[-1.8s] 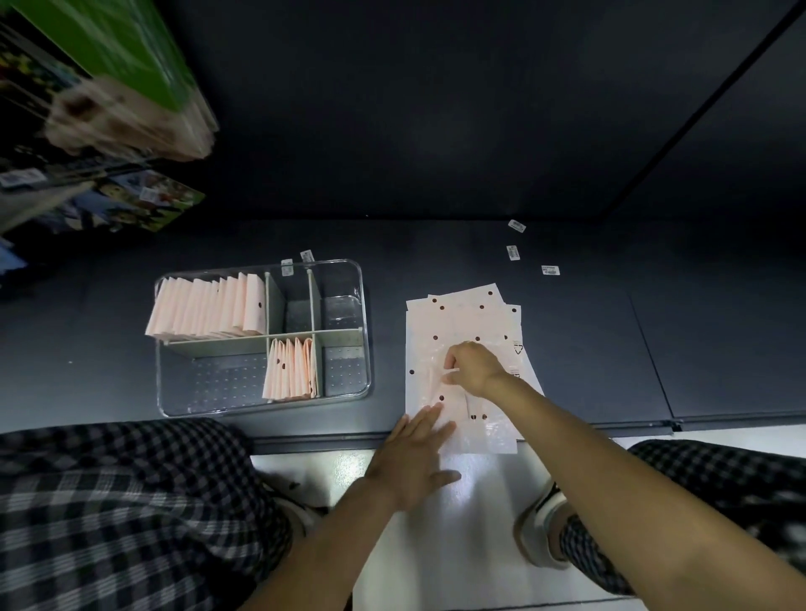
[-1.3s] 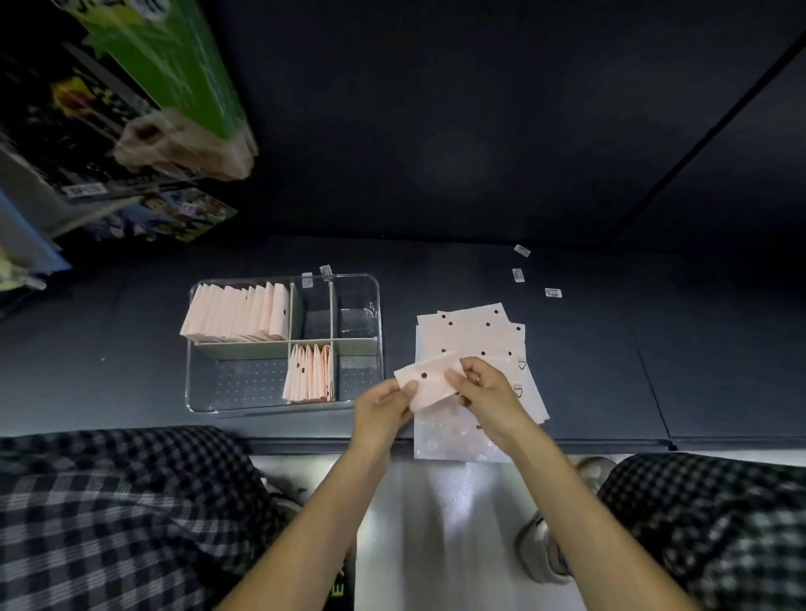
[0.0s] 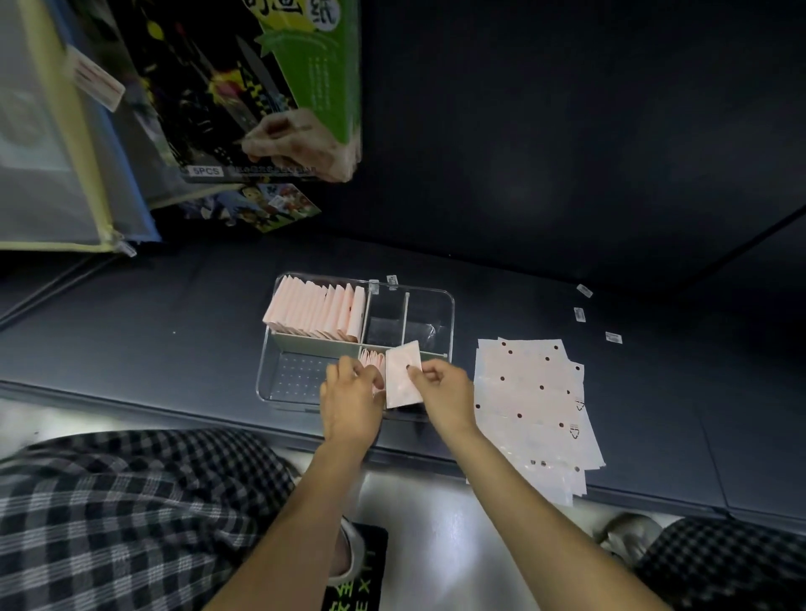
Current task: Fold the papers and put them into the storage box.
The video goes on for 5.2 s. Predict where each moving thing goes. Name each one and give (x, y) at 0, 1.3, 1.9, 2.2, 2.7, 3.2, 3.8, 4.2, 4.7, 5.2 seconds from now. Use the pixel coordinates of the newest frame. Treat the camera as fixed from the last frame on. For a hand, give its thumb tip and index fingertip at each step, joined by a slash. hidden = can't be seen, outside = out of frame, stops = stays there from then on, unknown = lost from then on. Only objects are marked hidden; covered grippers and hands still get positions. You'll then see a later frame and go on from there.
pink dotted paper: (523, 431) (518, 433) (541, 438) (540, 398) (524, 396) (531, 401) (529, 401) (521, 402) (518, 428) (524, 425)
left hand: (379, 390)/(377, 380) (443, 425)/(449, 418) (494, 444)/(490, 431) (518, 422)/(512, 393) (505, 462)/(490, 420) (509, 458)/(509, 411) (509, 448)/(507, 411) (512, 437)/(511, 408) (479, 436)/(480, 436) (484, 423)/(484, 398)
right hand: (410, 368)/(410, 378) (515, 490)/(536, 466) (563, 460)/(560, 460) (564, 375)/(561, 377) (552, 369)/(548, 369) (532, 464)/(538, 427) (540, 444)/(542, 441) (555, 438)/(540, 428) (540, 438)/(543, 443) (531, 406)/(527, 408)

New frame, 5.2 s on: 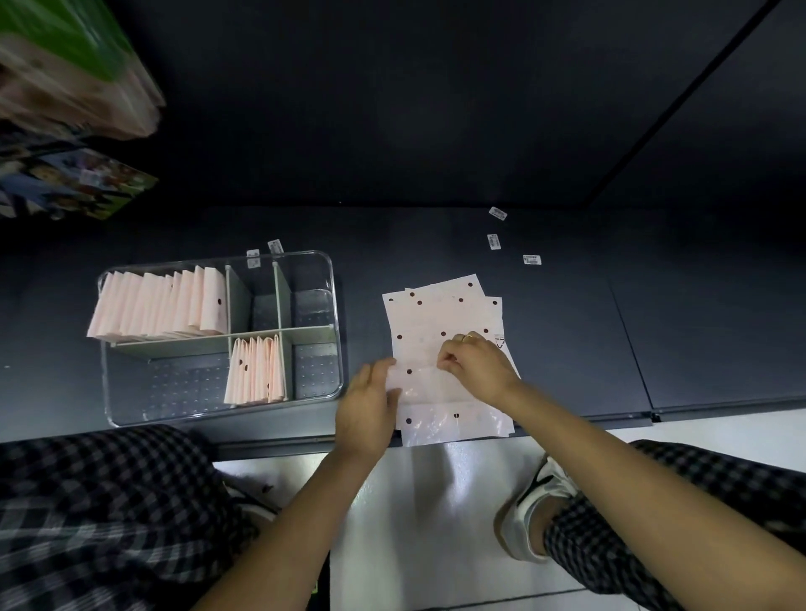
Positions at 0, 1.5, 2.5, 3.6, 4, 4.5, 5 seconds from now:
pink dotted paper: (432, 382) (424, 383) (408, 444) (360, 385) (325, 361) (285, 358) (290, 367)
left hand: (392, 387)/(391, 360) (405, 391)/(414, 389) (364, 386)/(388, 394) (341, 412)/(339, 415) (286, 398)/(279, 381) (269, 389)/(291, 359) (279, 388)/(286, 370)
right hand: (444, 356)/(442, 359) (438, 374)/(445, 374) (435, 413)/(421, 421) (372, 391)/(371, 385) (336, 371)/(337, 384) (293, 373)/(296, 378) (441, 449)/(451, 396)

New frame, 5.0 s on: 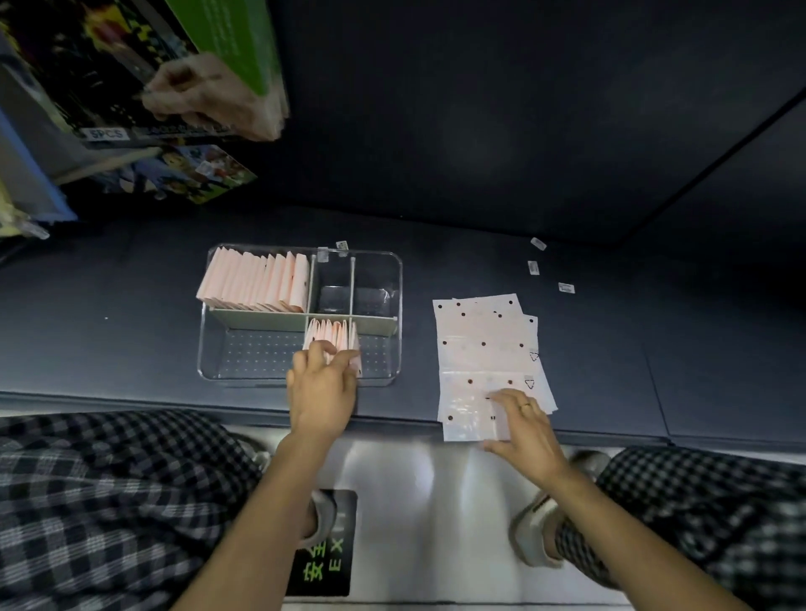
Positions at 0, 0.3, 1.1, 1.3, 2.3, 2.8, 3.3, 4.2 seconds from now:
pink dotted paper: (485, 383) (489, 389) (495, 377) (491, 380) (497, 397) (493, 399) (484, 404) (472, 399)
left hand: (346, 366)/(351, 352) (353, 367)/(351, 355) (463, 430)/(469, 403) (454, 481)/(459, 432) (442, 443)/(445, 399) (449, 434)/(443, 405) (444, 413)/(448, 396) (468, 429)/(474, 401)
right hand: (477, 443)/(489, 398) (498, 434)/(497, 429) (492, 359)/(492, 364) (494, 356)/(489, 361) (512, 453)/(518, 417) (519, 454)/(509, 447) (503, 421)/(501, 424) (480, 383)/(483, 376)

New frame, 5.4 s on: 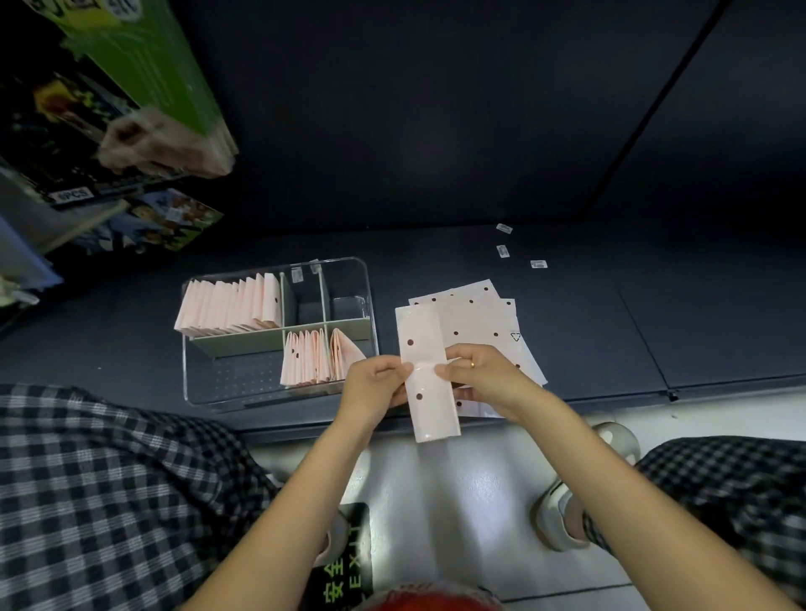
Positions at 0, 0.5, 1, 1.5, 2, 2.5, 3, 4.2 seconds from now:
pink dotted paper: (427, 372) (436, 389) (421, 387) (424, 366) (401, 337) (348, 348) hidden hidden
left hand: (409, 365)/(418, 372) (407, 359)/(420, 355) (406, 354)/(414, 364) (404, 370)/(406, 369) (371, 349)/(367, 349) (330, 356)/(329, 361) (338, 353)/(337, 352) (459, 393)/(458, 364)
right hand: (433, 366)/(429, 361) (446, 361)/(438, 360) (447, 351)/(425, 346) (433, 343)/(432, 338) (412, 344)/(409, 349) (357, 346)/(360, 355) (382, 372)/(383, 360) (505, 324)/(504, 328)

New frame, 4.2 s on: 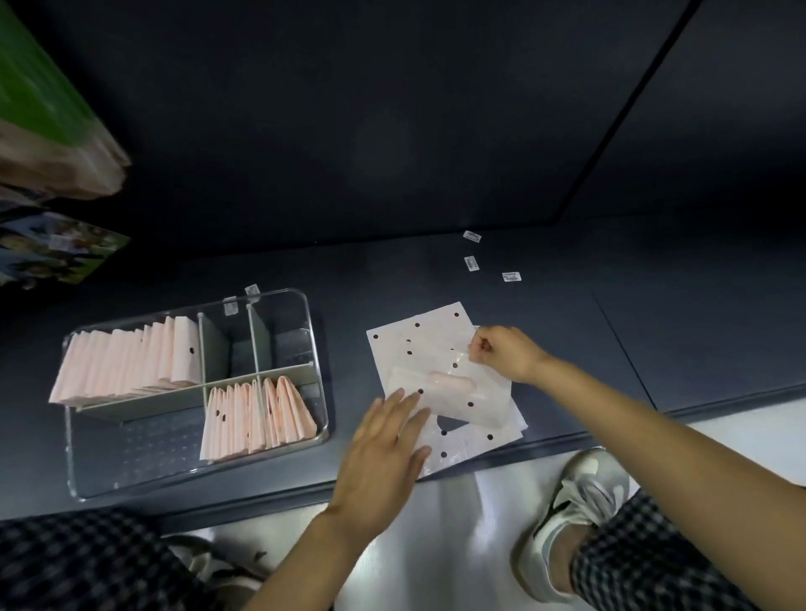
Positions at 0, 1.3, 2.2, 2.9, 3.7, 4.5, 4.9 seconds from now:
pink dotted paper: (451, 382) (449, 389) (425, 426) (415, 421) (399, 447) (369, 436) (351, 435)
left hand: (425, 449)/(423, 412) (421, 445)/(401, 396) (387, 434)/(387, 435) (420, 474)/(419, 439) (384, 433)/(398, 427) (348, 396)/(356, 395) (334, 380)/(346, 390)
right hand: (476, 354)/(475, 357) (464, 424)/(464, 411) (463, 424)/(468, 429) (428, 409)/(431, 388) (397, 420)/(408, 406) (392, 392)/(382, 389) (379, 384)/(365, 388)

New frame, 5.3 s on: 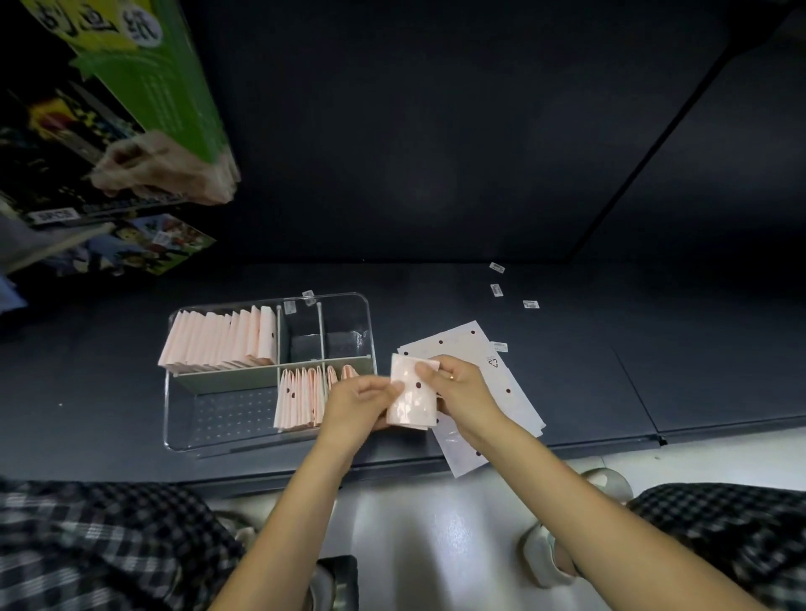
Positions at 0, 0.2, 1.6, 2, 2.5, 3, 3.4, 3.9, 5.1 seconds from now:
pink dotted paper: (413, 392) (397, 384) (342, 393) (342, 391) hidden hidden hidden hidden hidden
pink dotted paper: (480, 384) (480, 384) (480, 384) (471, 400) (473, 402) (455, 390) (449, 389) (461, 395) (458, 409)
left hand: (400, 384)/(404, 385) (383, 387)/(387, 388) (342, 393)/(340, 393) (346, 397)/(344, 396) (425, 414)/(427, 404) (433, 474)/(422, 430) (432, 478)/(423, 432) (429, 469)/(416, 417) (431, 438)/(433, 406)
right hand: (416, 367)/(414, 375) (406, 391)/(404, 396) (385, 417)/(387, 402) (488, 484)/(487, 463) (464, 413)/(465, 422) (437, 357)/(439, 358) (440, 360)/(441, 352) (500, 459)/(507, 433) (483, 415)/(478, 400)

